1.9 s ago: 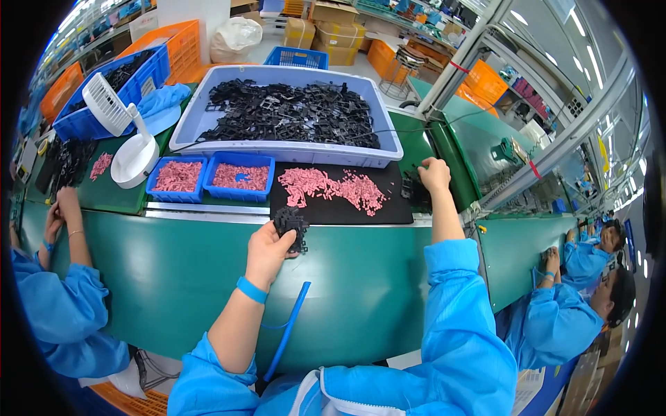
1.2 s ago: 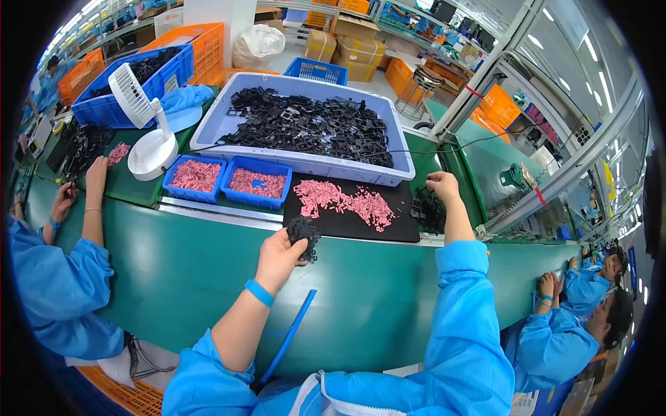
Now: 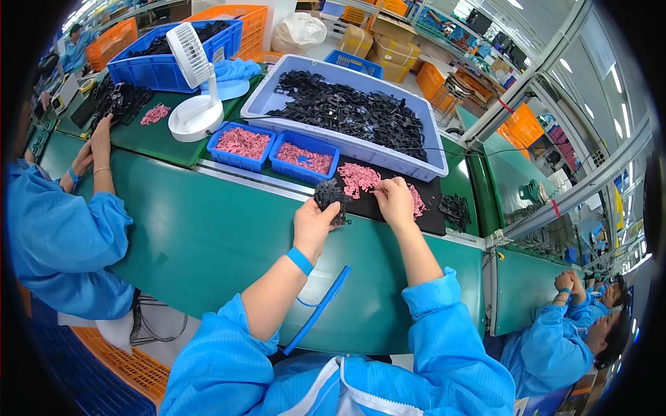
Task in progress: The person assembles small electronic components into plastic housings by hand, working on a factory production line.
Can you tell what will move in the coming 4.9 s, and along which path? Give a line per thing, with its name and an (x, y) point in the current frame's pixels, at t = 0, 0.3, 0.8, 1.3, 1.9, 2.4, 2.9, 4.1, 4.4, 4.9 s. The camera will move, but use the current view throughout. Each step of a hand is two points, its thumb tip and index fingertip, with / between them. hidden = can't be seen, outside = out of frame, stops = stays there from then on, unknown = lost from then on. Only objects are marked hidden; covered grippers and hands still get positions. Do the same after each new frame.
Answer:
stack of black plastic frames: (331, 201) (334, 204) (339, 212) (345, 213) (338, 213) (338, 213) (339, 213) (336, 203) (327, 202) (331, 205)
left hand: (338, 203)/(336, 199) (342, 209)/(341, 203) (347, 217)/(346, 214) (350, 221)/(350, 215) (345, 219)/(345, 212) (344, 217)/(345, 213) (346, 216)/(347, 213) (344, 209)/(344, 204) (337, 206)/(336, 201) (341, 210)/(339, 207)
right hand: (376, 192)/(379, 191) (375, 190)/(375, 188) (366, 219)/(368, 215) (364, 218)/(367, 214) (448, 217)/(449, 209) (446, 213)/(444, 207) (447, 215)/(444, 211) (360, 208)/(359, 208) (368, 192)/(374, 193) (374, 197)/(376, 197)

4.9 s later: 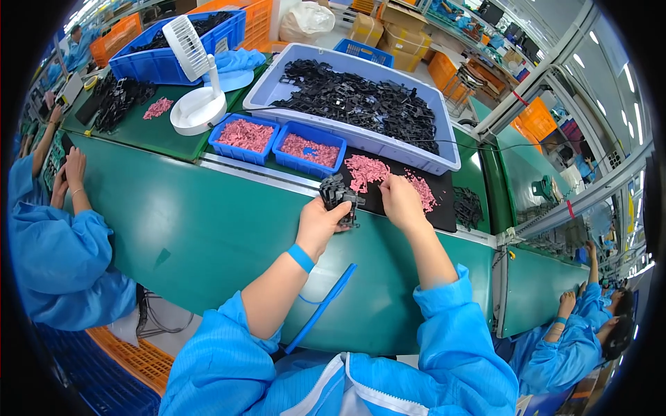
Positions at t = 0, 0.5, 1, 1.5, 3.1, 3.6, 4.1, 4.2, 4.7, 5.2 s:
stack of black plastic frames: (338, 198) (343, 203) (344, 203) (346, 203) (351, 208) (349, 208) (351, 204) (349, 204) (345, 200) (350, 204)
black plastic frame: hidden hidden hidden hidden hidden (466, 214) (367, 211) (361, 211) hidden hidden
left hand: (349, 204)/(347, 200) (356, 210)/(353, 208) (355, 210)/(353, 209) (358, 212)/(355, 209) (355, 206)/(360, 207) (352, 207)/(356, 206) (354, 205)/(360, 202) (352, 203)/(359, 200) (349, 202)/(351, 199) (358, 213)/(357, 202)
right hand: (384, 190)/(387, 190) (373, 214)/(376, 211) (375, 214)/(377, 211) (373, 213)/(375, 211) (461, 206)/(464, 204) (469, 211)/(476, 205) (384, 217)/(384, 212) (372, 217)/(372, 213) (392, 191)/(395, 194) (377, 202)/(379, 199)

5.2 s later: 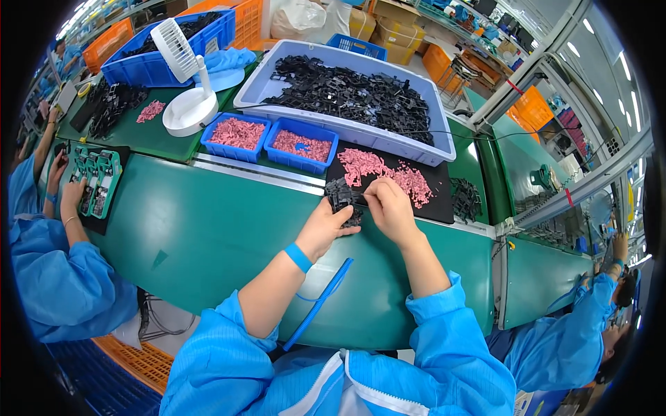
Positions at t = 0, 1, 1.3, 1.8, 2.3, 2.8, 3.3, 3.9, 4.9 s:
stack of black plastic frames: (343, 200) (358, 208) (355, 207) (351, 208) (350, 204) (328, 193) (329, 194) (337, 196) (354, 234)
left hand: (352, 207)/(350, 196) (356, 221)/(359, 206) (352, 216)/(354, 208) (354, 216)/(356, 209) (345, 195)/(356, 197) (337, 193)/(336, 188) (339, 193)/(338, 188) (349, 199)/(346, 193) (361, 239)/(361, 222)
right hand: (370, 196)/(372, 193) (369, 210)/(372, 203) (433, 188)/(435, 184) (462, 180)/(462, 181) (366, 227)/(365, 222) (365, 189)/(368, 188) (367, 184)/(370, 185) (366, 198)/(368, 196) (377, 225)/(379, 213)

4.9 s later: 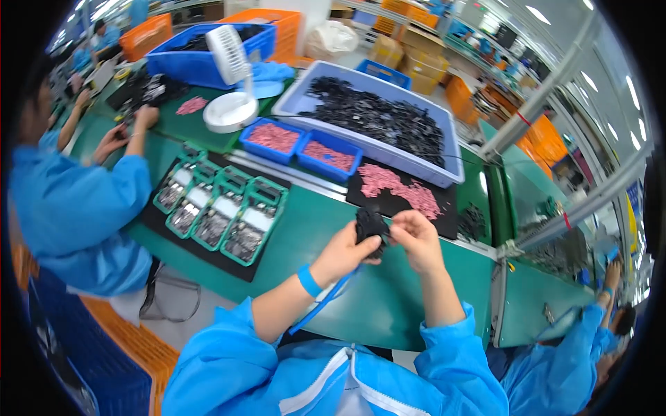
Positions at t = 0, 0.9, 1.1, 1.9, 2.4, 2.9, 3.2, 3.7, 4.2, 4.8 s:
stack of black plastic frames: (371, 230) (156, 244) (141, 214) (198, 127) stops
black tray with four green phone housings: (216, 210) (216, 208) (221, 207) (336, 266) (335, 264) (337, 263) (337, 266) (352, 294) (367, 290) (368, 287)
left hand: (376, 238)/(377, 225) (158, 246)/(166, 230) (142, 209)/(151, 200) (198, 122)/(186, 128) (193, 119)/(183, 129) (247, 191)/(248, 188) (253, 241)/(251, 230) (301, 348)/(306, 343) (304, 349)/(318, 343) (352, 251)/(350, 248)
right hand: (391, 229)/(394, 220) (259, 228)/(266, 227) (259, 227)/(268, 222) (406, 289)/(416, 269) (406, 285)/(409, 269) (401, 287)/(405, 269) (399, 290)/(408, 273) (411, 239)/(405, 230) (393, 224)/(388, 218) (381, 192)/(384, 190)

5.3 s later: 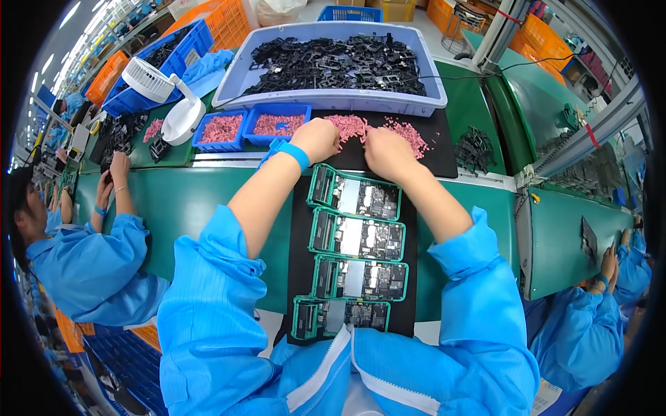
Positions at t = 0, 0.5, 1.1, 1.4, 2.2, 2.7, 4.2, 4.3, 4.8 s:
left hand: (335, 150)/(333, 146) (334, 147)/(332, 145) (375, 204)/(370, 202) (369, 203)/(366, 200) (362, 206)/(367, 204) (372, 212)/(363, 204) (398, 159)/(398, 155) (400, 159)/(399, 157) (390, 164)/(388, 163)
right hand: (372, 149)/(374, 144) (411, 203)/(414, 203) (409, 203)/(411, 202) (410, 204)/(411, 203) (396, 229)/(399, 228) (387, 243)/(391, 243) (420, 184)/(422, 181) (419, 169)/(422, 168) (421, 162)/(423, 163)

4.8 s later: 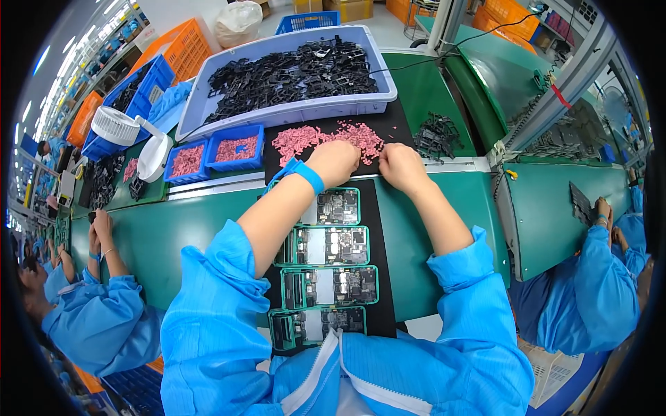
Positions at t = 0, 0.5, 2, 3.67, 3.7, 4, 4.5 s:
left hand: (351, 168)/(350, 167) (336, 189)/(336, 186) (347, 170)/(347, 168) (353, 262)/(351, 259) (353, 262)/(351, 259) (356, 260)/(350, 257) (342, 260)/(339, 259)
right hand: (384, 159)/(386, 160) (379, 209)/(381, 209) (364, 240)/(362, 235) (383, 243)/(385, 241) (382, 243)/(385, 241) (382, 241)/(385, 239) (367, 237)/(369, 232)

